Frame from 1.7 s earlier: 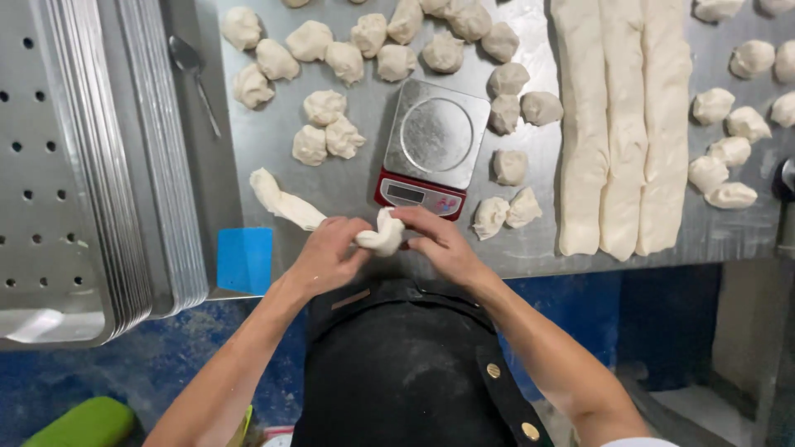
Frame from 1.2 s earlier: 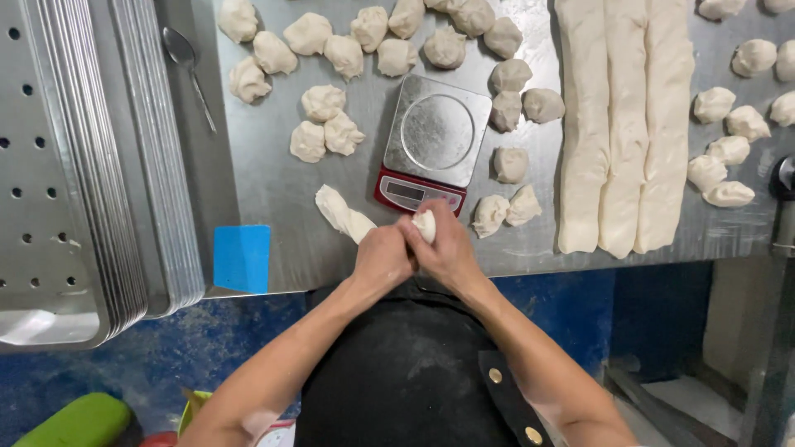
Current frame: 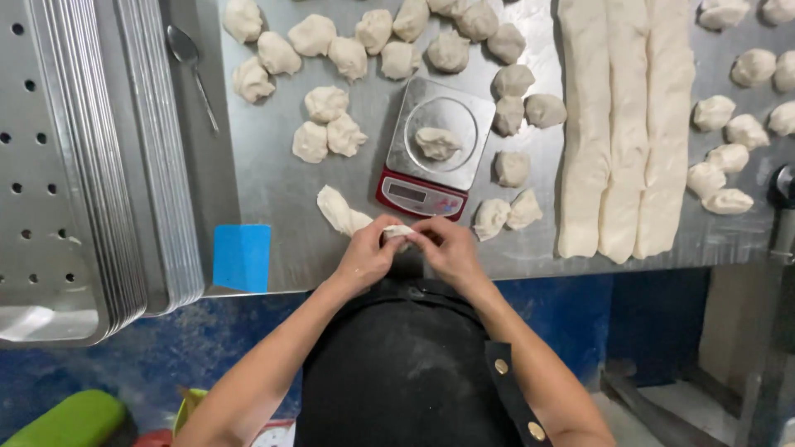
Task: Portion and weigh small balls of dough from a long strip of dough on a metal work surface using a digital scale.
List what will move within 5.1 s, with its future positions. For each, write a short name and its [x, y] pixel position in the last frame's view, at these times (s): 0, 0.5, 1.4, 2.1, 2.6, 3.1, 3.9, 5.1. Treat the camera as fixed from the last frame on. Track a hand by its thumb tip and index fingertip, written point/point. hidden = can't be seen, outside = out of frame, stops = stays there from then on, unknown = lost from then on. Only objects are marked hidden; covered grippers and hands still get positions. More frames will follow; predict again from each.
short dough strip: [356, 223] [356, 222] [371, 233] [423, 255] [410, 246] [374, 237] [395, 241] [393, 241]
dough ball: hidden hidden hidden hidden [431, 325] [467, 136] stops
left hand: [403, 237]/[403, 227] [419, 248]/[418, 243] [365, 253]/[386, 230] [420, 268]/[428, 253] [419, 243]/[411, 242] [375, 248]/[369, 228] [407, 256]/[405, 223] [406, 248]/[405, 235]
right hand: [412, 239]/[414, 231] [457, 224]/[454, 222] [793, 201]/outside [416, 246]/[412, 219] [413, 311]/[410, 308] [448, 197]/[451, 176] [407, 251]/[406, 241] [413, 243]/[415, 228]

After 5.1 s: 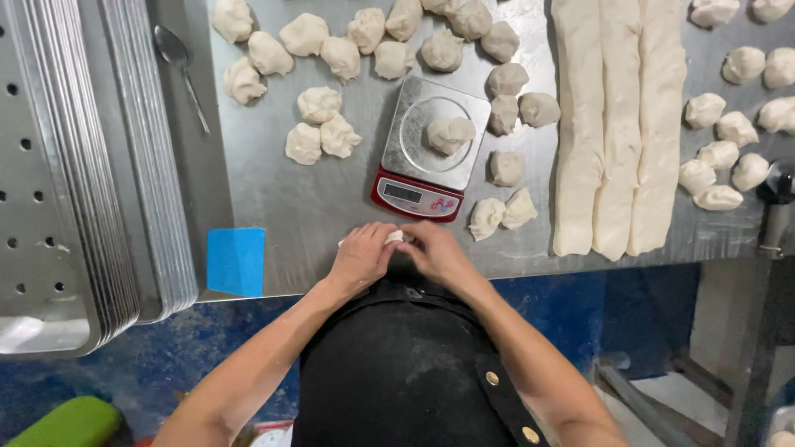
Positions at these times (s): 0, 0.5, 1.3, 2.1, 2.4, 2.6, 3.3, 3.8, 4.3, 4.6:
short dough strip: [383, 237] [370, 242] [381, 235] [405, 228] [393, 219] [388, 230] [396, 246] [382, 240] [390, 238] [414, 249]
dough ball: [450, 134] [450, 134] [523, 99] [350, 93] stops
dough ball: hidden hidden hidden [422, 227] [452, 302] [436, 134] stops
left hand: [396, 245]/[395, 232] [406, 247]/[400, 231] [373, 254]/[372, 247] [406, 227]/[402, 214] [413, 222]/[400, 219] [391, 208]/[398, 199] [404, 249]/[399, 250] [385, 236]/[374, 198] [397, 239]/[392, 237] [417, 256]/[410, 250]
right hand: [403, 240]/[405, 224] [439, 213]/[433, 211] [504, 94]/[479, 62] [414, 218]/[409, 220] [439, 343]/[437, 271] [417, 193]/[448, 138] [467, 229]/[467, 227] [424, 178]/[441, 135] [400, 233]/[400, 225] [447, 157]/[452, 141]

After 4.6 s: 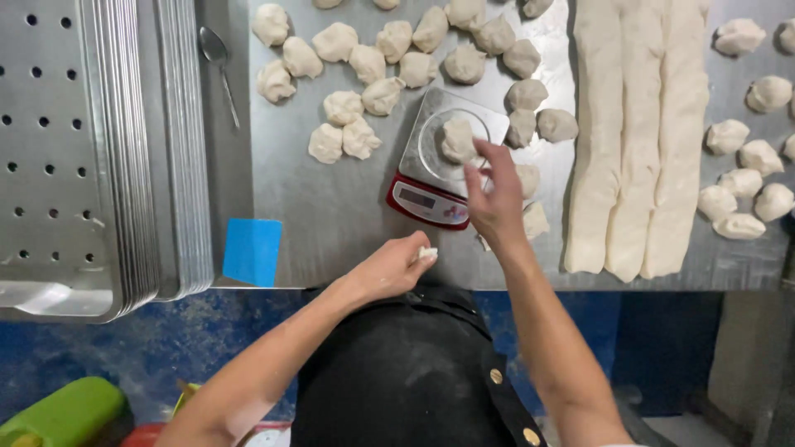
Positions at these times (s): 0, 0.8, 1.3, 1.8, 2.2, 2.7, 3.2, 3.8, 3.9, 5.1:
short dough strip: [426, 253] [401, 253] [373, 238] [321, 213] [318, 196] [302, 207] stops
dough ball: [458, 139] [458, 139] [458, 139] [442, 130] [480, 153] [516, 328] [768, 371] outside outside outside
dough ball: [325, 143] [325, 143] [325, 143] [325, 143] [325, 143] [332, 192] [636, 340] outside [789, 347] outside
dough ball: [739, 226] [739, 226] [739, 226] [739, 226] [739, 226] [739, 226] [739, 226] [739, 226] [739, 226] outside
left hand: [429, 258]/[422, 252] [417, 252]/[415, 261] [383, 228]/[387, 238] [336, 216]/[338, 213] [332, 193]/[310, 166] [288, 165]/[290, 150] [500, 244]/[502, 261] [707, 309]/[693, 325] [704, 298]/[682, 321] outside
right hand: [466, 163]/[472, 148] [423, 260]/[424, 253] [423, 214]/[416, 181] [428, 159]/[446, 121] [475, 134]/[476, 141] [496, 294]/[500, 268] [727, 308]/[697, 326] outside outside outside

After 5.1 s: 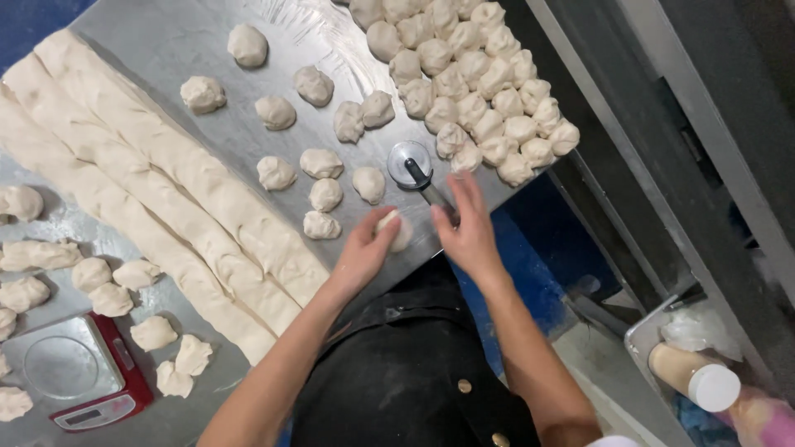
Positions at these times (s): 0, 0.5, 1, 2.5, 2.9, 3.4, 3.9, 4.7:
dough ball: [369, 184] [369, 184] [380, 177] outside stops
dough ball: [394, 230] [486, 186] [465, 179] hidden hidden hidden hidden hidden
dough ball: [320, 225] [328, 228] [329, 233] outside stops
dough ball: [275, 112] [275, 112] [275, 112] [275, 112] [275, 112] [284, 98] [294, 82] outside
dough ball: [313, 86] [313, 86] [313, 86] [313, 86] [313, 86] [313, 86] [325, 49] outside
dough ball: [202, 94] [202, 94] [202, 94] [202, 94] [219, 29] outside outside outside
dough ball: [247, 46] [247, 46] [247, 46] [247, 46] outside outside stops
left hand: [394, 221]/[396, 215] [329, 224]/[319, 212] [310, 236]/[305, 227] outside outside/[204, 12] outside [278, 31]/[275, 40] [309, 15]/[299, 2]
right hand: [441, 208]/[453, 175] [482, 192]/[492, 173] [364, 194]/[369, 173] outside outside outside [284, 11]/[285, 11] outside

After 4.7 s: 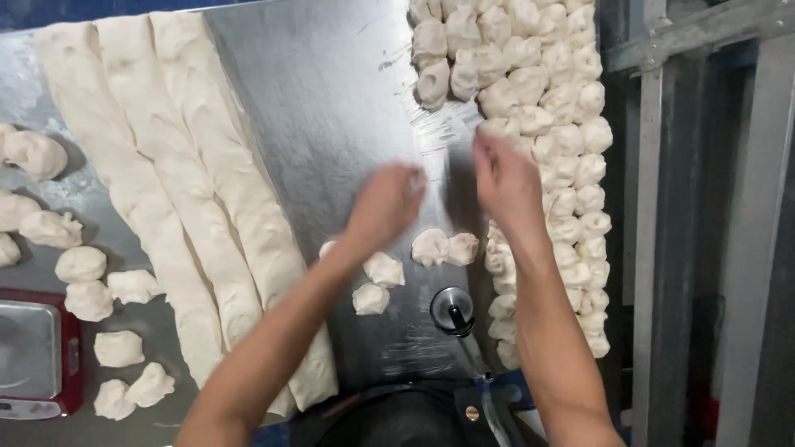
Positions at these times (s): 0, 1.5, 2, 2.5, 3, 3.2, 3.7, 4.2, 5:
dough ball: [370, 298] [370, 298] [370, 298] [370, 298] [366, 289] [396, 249] [461, 160] [478, 157] [478, 157]
dough ball: [328, 250] [328, 250] [357, 294] [445, 155] stops
dough ball: [384, 269] [384, 269] [459, 271] [474, 147] [473, 138] stops
dough ball: [119, 349] [119, 349] [119, 349] [119, 349] [119, 349] [119, 349] [119, 349] [116, 335] [432, 197]
dough ball: [134, 286] [134, 286] [134, 286] [134, 286] [134, 286] [134, 286] [134, 286] [123, 253] [492, 235]
left hand: [427, 184]/[422, 164] [388, 199]/[384, 175] [372, 255]/[379, 256] [453, 164]/[435, 136] [259, 265]/[256, 249] [236, 320]/[239, 307] [187, 366]/[189, 350] [67, 367]/[73, 350] [442, 218]/[431, 205]
right hand: [475, 154]/[477, 134] [449, 171]/[460, 143] [452, 267]/[457, 265] [478, 156]/[494, 135] [346, 317]/[351, 293] [385, 260]/[383, 254] [421, 196]/[430, 166] [100, 271]/[118, 259] [495, 220]/[485, 233]

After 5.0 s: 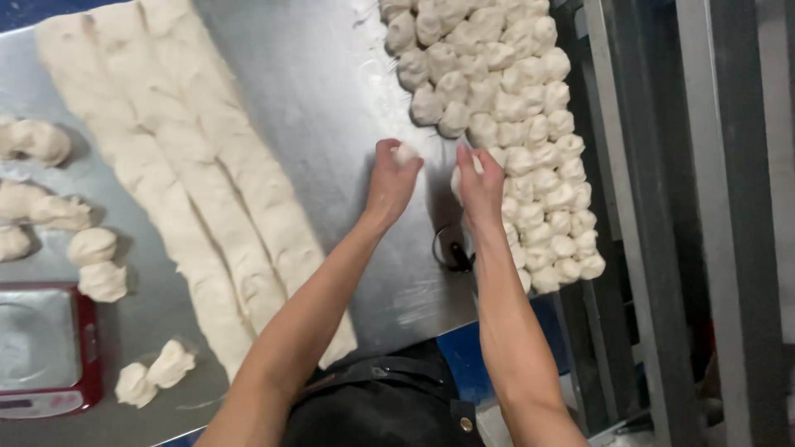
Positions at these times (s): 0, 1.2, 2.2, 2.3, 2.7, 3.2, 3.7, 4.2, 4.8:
pizza cutter: [458, 257] [458, 257] [458, 257] [458, 257] [458, 257] [430, 278] [274, 231] [292, 237] [292, 237]
dough ball: [404, 154] [419, 116] [419, 116] [419, 116] [419, 116] hidden hidden hidden hidden
dough ball: [465, 178] [454, 131] [454, 131] [454, 131] [454, 131] hidden hidden hidden hidden
dough ball: [135, 384] [111, 392] [360, 259] [399, 195] [417, 131] hidden hidden hidden hidden
dough ball: [170, 364] [170, 364] [469, 221] [478, 181] [443, 147] hidden hidden hidden hidden
dough ball: [103, 281] [103, 281] [103, 281] [103, 281] [103, 281] [103, 281] [169, 284] [279, 340] [475, 191]
dough ball: [92, 246] [92, 246] [92, 246] [92, 246] [92, 246] [92, 246] [92, 246] [108, 247] [361, 272]
left hand: [412, 160]/[400, 151] [84, 405]/[68, 394] [371, 237]/[372, 246] [407, 203]/[406, 191] [453, 153]/[430, 144] [329, 192]/[313, 170] [151, 296]/[140, 292] [108, 257]/[80, 246] [381, 257]/[373, 264]
right hand: [461, 154]/[455, 170] [196, 348]/[188, 329] [454, 208]/[453, 212] [465, 184]/[474, 173] [457, 193]/[463, 187] [424, 299]/[435, 261] [223, 267]/[218, 240] [258, 337]/[253, 327] [469, 191]/[494, 182]

